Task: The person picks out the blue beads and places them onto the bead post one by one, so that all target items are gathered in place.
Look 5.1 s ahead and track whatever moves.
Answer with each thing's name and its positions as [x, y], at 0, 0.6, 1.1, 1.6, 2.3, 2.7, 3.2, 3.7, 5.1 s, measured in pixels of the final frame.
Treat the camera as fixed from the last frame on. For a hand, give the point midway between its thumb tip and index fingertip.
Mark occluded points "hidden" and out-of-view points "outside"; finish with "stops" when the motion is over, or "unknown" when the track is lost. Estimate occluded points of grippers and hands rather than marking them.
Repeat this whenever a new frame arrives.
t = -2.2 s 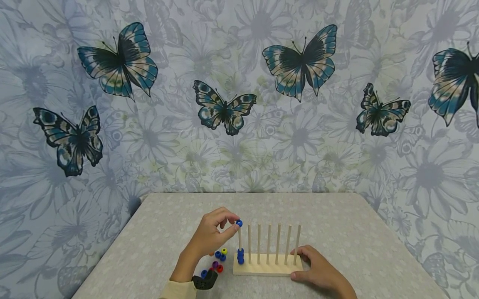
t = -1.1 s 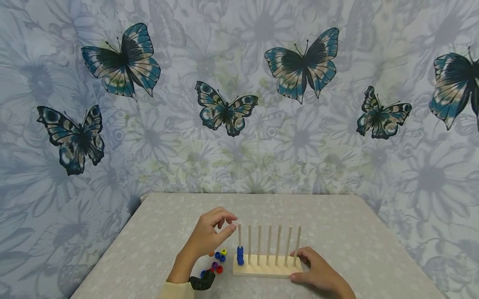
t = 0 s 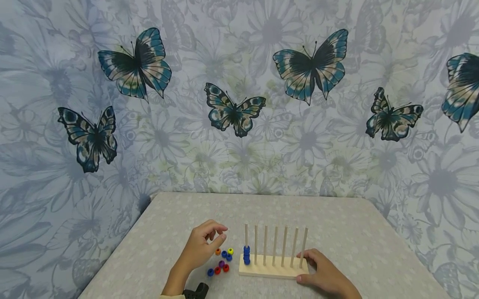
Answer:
left hand: [220, 232] [218, 240] [218, 243] [219, 246] [220, 249] stops

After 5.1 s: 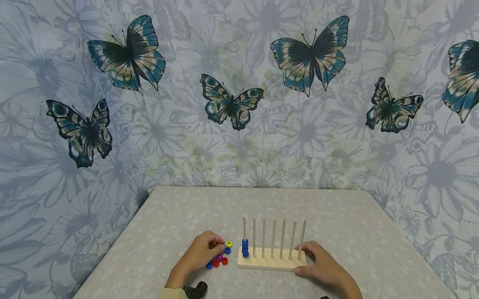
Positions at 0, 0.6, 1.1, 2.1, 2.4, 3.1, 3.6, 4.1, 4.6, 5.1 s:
blue bead: [224, 247] [224, 246] [224, 243] [221, 229] [219, 227] [220, 222] [222, 218] [230, 213] [238, 211] [241, 211]
left hand: [219, 245] [220, 243] [219, 241] [216, 228] [215, 226] [216, 220] [218, 218] [226, 213] [234, 212] [237, 211]

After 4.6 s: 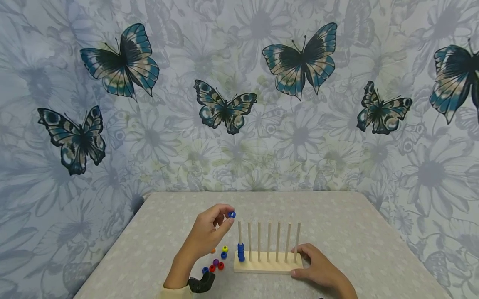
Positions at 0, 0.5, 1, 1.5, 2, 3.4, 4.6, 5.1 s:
blue bead: [232, 214] [236, 214] [237, 216] [238, 218] [239, 220] [240, 243] stops
left hand: [229, 215] [231, 215] [233, 217] [234, 218] [235, 219] [234, 221] [218, 225] [213, 233]

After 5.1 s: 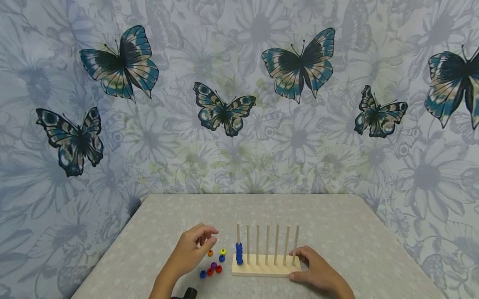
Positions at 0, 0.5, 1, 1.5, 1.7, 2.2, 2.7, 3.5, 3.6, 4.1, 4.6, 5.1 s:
left hand: [212, 235] [211, 240] [212, 247] [217, 251] [217, 252] [216, 253] [217, 254] stops

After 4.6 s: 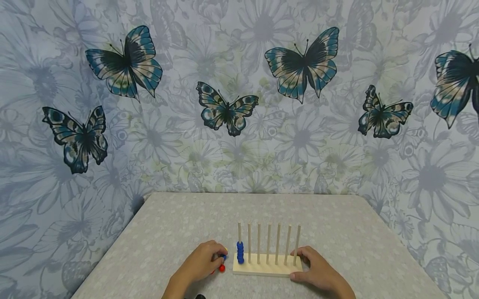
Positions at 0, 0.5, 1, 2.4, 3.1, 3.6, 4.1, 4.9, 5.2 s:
blue bead: [224, 257] [225, 258] [225, 255] [224, 242] [224, 232] [223, 220] [226, 214] [234, 214] [237, 217]
left hand: [220, 257] [220, 256] [221, 253] [219, 242] [218, 231] [219, 220] [221, 215] [229, 215] [231, 218]

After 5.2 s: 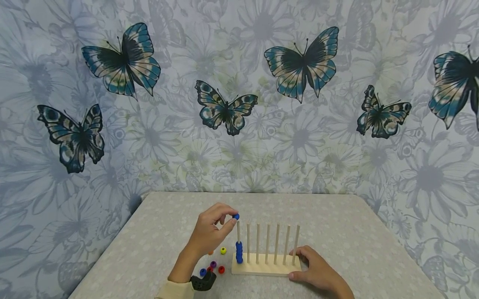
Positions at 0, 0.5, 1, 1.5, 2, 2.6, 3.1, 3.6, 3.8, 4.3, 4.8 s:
blue bead: [237, 217] [238, 219] [239, 221] [238, 222] [239, 223] [238, 224] [238, 240] stops
left hand: [231, 218] [233, 221] [233, 221] [234, 222] [235, 224] [234, 224] [233, 223] [225, 220] [219, 222] [205, 231] [201, 240]

